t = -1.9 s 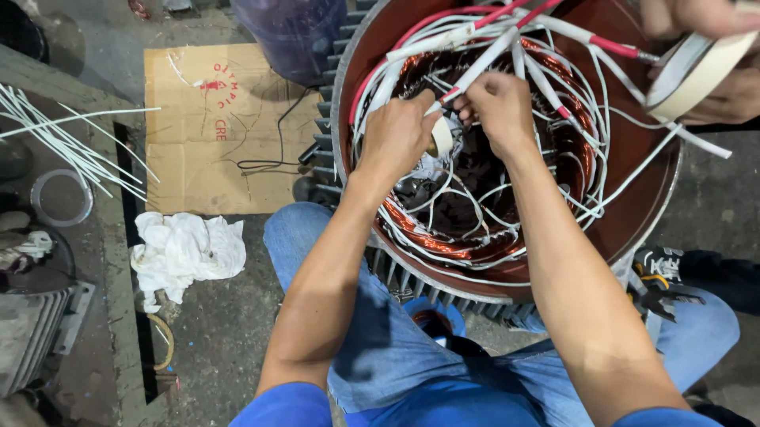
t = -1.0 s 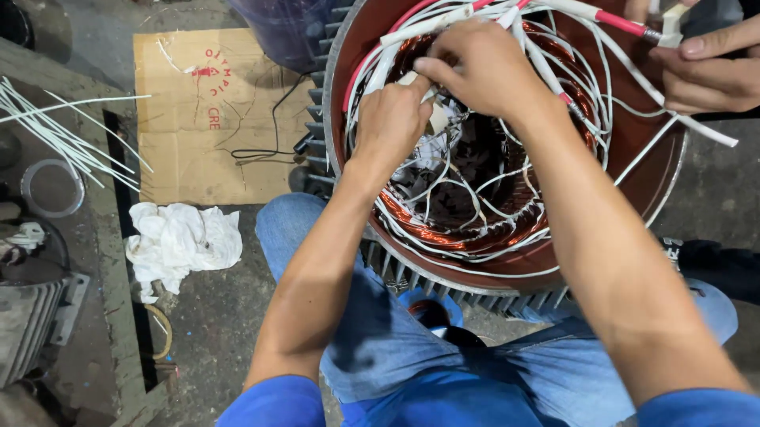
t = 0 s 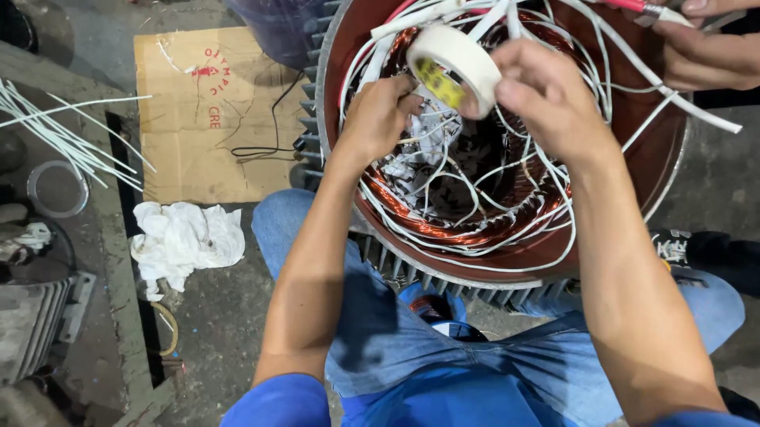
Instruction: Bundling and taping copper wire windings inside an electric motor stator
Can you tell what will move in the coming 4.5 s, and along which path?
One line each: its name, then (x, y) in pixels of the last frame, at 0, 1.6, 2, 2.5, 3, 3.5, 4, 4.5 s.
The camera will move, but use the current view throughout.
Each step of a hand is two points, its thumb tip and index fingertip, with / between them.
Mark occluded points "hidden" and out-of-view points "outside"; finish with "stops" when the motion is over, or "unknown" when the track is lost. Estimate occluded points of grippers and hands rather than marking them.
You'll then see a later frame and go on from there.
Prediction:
roll of white masking tape with yellow core: (452, 72) (471, 109) (429, 90) (435, 119) (400, 48) (455, 120) (406, 72) (398, 55)
white-sleeved lead wire with red band: (471, 40) (444, 68) (444, 71) (440, 70) (436, 69) (440, 67) (451, 62) (436, 71)
left hand: (417, 97)/(420, 103) (432, 93)/(438, 91) (436, 87)/(422, 92) (431, 115)/(419, 99) (436, 80)/(411, 77) (426, 77)/(430, 93) (439, 83)/(426, 82) (422, 89)/(418, 104)
right hand: (497, 91)/(477, 76) (477, 155)/(476, 93) (466, 141)/(452, 102) unknown

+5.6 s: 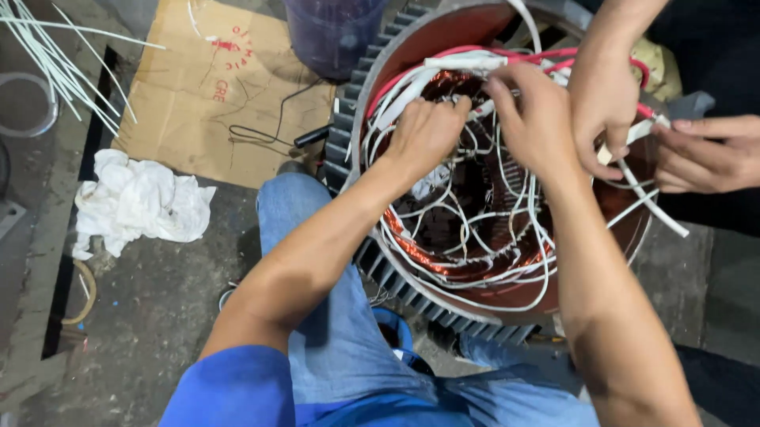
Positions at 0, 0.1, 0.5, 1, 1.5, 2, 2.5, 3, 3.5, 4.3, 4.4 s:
roll of white masking tape with yellow core: hidden hidden hidden (464, 70) (480, 167) (441, 112) (437, 113) (443, 110) (443, 77) (450, 164) (451, 157)
white-sleeved lead wire with red band: (481, 110) (480, 111) (477, 113) (472, 116) (478, 113) (474, 120) (462, 123) (481, 117) (474, 111) (479, 114) (481, 111)
left hand: (450, 116)/(458, 111) (450, 113)/(456, 118) (461, 115)/(465, 123) (459, 129)/(448, 115) (466, 125)/(455, 124) (454, 136)/(452, 128) (449, 131)/(448, 124) (460, 116)/(459, 125) (457, 126)/(442, 111) (462, 135)/(449, 129) (459, 134)/(451, 124)
right hand: (483, 87)/(481, 92) (440, 76)/(435, 77) (440, 119)/(426, 113) (461, 97)/(503, 85) (472, 194)/(489, 155) (478, 126)/(475, 109) (462, 126)/(463, 123) (450, 74)/(448, 71) (455, 96)/(479, 62) (465, 180)/(448, 170) (461, 178)/(455, 151)

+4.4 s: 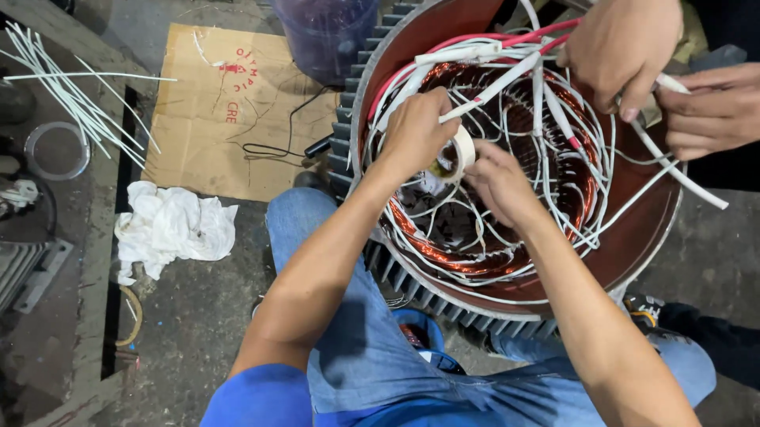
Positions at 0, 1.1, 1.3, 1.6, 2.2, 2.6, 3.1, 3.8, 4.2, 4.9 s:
roll of white masking tape with yellow core: (451, 153) (438, 79) (482, 131) (458, 154) (452, 148) (460, 127) (423, 78) (472, 158) (424, 116) (452, 123)
white-sleeved lead wire with red band: (477, 102) (462, 114) (474, 108) (475, 100) (485, 102) (471, 104) (456, 112) (476, 98) (463, 111) (456, 99)
left hand: (457, 129)/(448, 119) (450, 135)/(444, 123) (446, 127)/(462, 119) (463, 115)/(452, 118) (452, 115)/(453, 113) (447, 104)/(450, 115) (454, 122)/(431, 102) (452, 116)/(450, 126) (447, 124)/(448, 116) (433, 108)/(437, 103)
right hand: (464, 173)/(455, 146) (449, 121)/(492, 98) (500, 158)/(501, 124) (497, 146)/(472, 142) (479, 139)/(469, 123) (447, 90)/(432, 83) (448, 89)/(480, 77) (472, 197)/(479, 154) (471, 121)/(456, 107) (455, 103)/(471, 98)

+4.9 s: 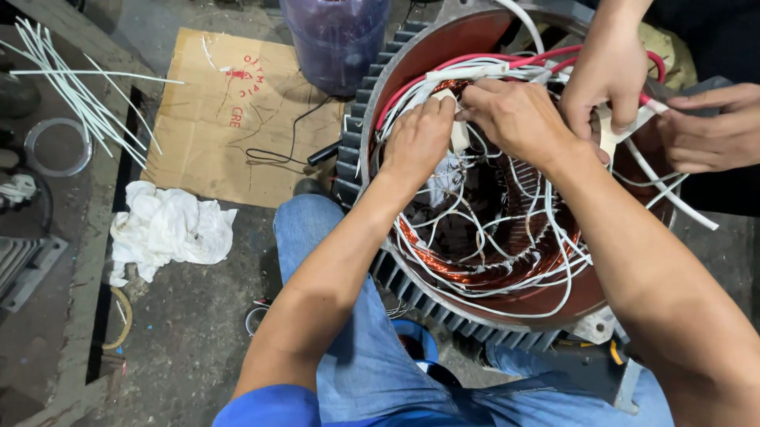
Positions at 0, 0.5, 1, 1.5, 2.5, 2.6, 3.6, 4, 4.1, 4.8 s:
roll of white masking tape with yellow core: (457, 133) (440, 87) (479, 157) (448, 153) (448, 123) (438, 94) (454, 158) (457, 141) (458, 118) (505, 136)
white-sleeved lead wire with red band: (463, 110) (471, 115) (497, 106) (487, 109) (467, 123) (455, 121) (493, 109) (499, 107) (501, 106) (512, 101)
left hand: (439, 117)/(443, 113) (463, 129)/(450, 120) (445, 131)/(456, 128) (453, 133)/(447, 128) (443, 124)/(448, 118) (447, 128)/(439, 114) (462, 135)/(449, 133) (442, 130)/(453, 129) (457, 129)/(453, 131) (455, 134)/(462, 140)
right hand: (462, 113)/(478, 109) (432, 102)/(448, 70) (487, 180)/(477, 150) (455, 169)/(442, 153) (445, 100)/(446, 93) (442, 111)/(450, 89) (477, 191)/(469, 147) (435, 100)/(449, 92) (434, 108)/(453, 84) (523, 165)/(532, 128)

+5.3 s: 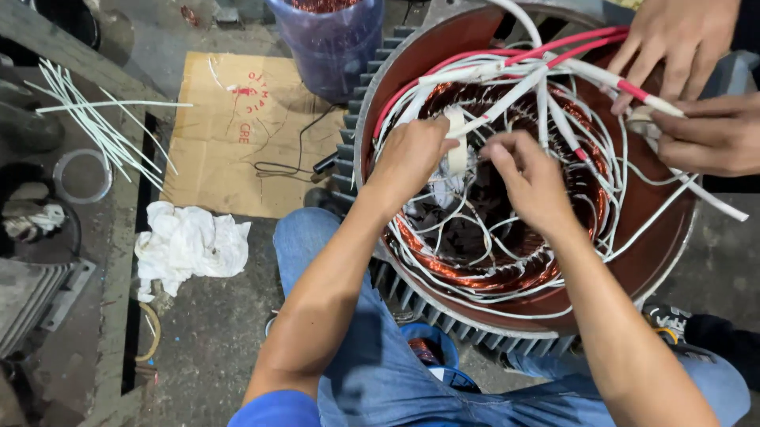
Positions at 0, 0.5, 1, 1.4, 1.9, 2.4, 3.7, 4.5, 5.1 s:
roll of white masking tape with yellow core: (452, 140) (435, 96) (483, 103) (477, 153) (460, 120) (469, 155) (482, 147) (460, 139) (500, 103)
white-sleeved lead wire with red band: (487, 117) (466, 122) (489, 115) (480, 115) (482, 113) hidden (479, 118) (486, 112) (492, 108)
left hand: (456, 141)/(442, 141) (446, 129)/(448, 123) (456, 133)/(460, 135) (451, 129)/(444, 141) (457, 133)/(443, 134) (446, 133)/(444, 138) (467, 134)/(457, 135) (463, 140)/(449, 118) (460, 130)/(459, 141)
right hand: (494, 146)/(485, 139) (436, 102)/(455, 71) (503, 144)/(534, 111) (478, 166)/(478, 142) (460, 151)/(462, 130) (433, 104)/(466, 71) (489, 159)/(483, 137) (433, 107)/(446, 97) (519, 138)/(540, 112)

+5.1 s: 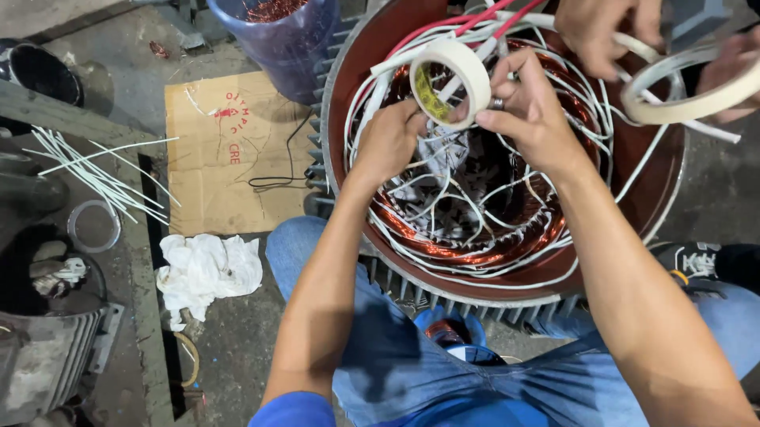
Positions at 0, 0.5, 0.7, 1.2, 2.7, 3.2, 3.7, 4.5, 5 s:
roll of white masking tape with yellow core: (450, 84) (446, 134) (420, 108) (422, 118) (434, 132) (421, 130) hidden hidden hidden
white-sleeved lead wire with red band: (451, 88) (439, 97) (440, 97) (434, 95) (439, 98) (438, 95) (445, 87) (448, 93) (440, 108)
left hand: (424, 117)/(427, 126) (441, 111)/(425, 109) (437, 109)/(424, 109) (432, 107)/(418, 101) (437, 116)/(426, 112) (430, 106)/(424, 114) (433, 100)/(430, 110) (435, 103)/(434, 112) (430, 110)/(418, 112)
right hand: (476, 115)/(492, 84) (449, 166)/(450, 133) (473, 125)/(464, 100) (463, 85)/(433, 79) (454, 98)/(451, 98) (423, 116)/(418, 104) (431, 107)/(427, 101) (439, 111)/(434, 117) (438, 121)/(436, 123)

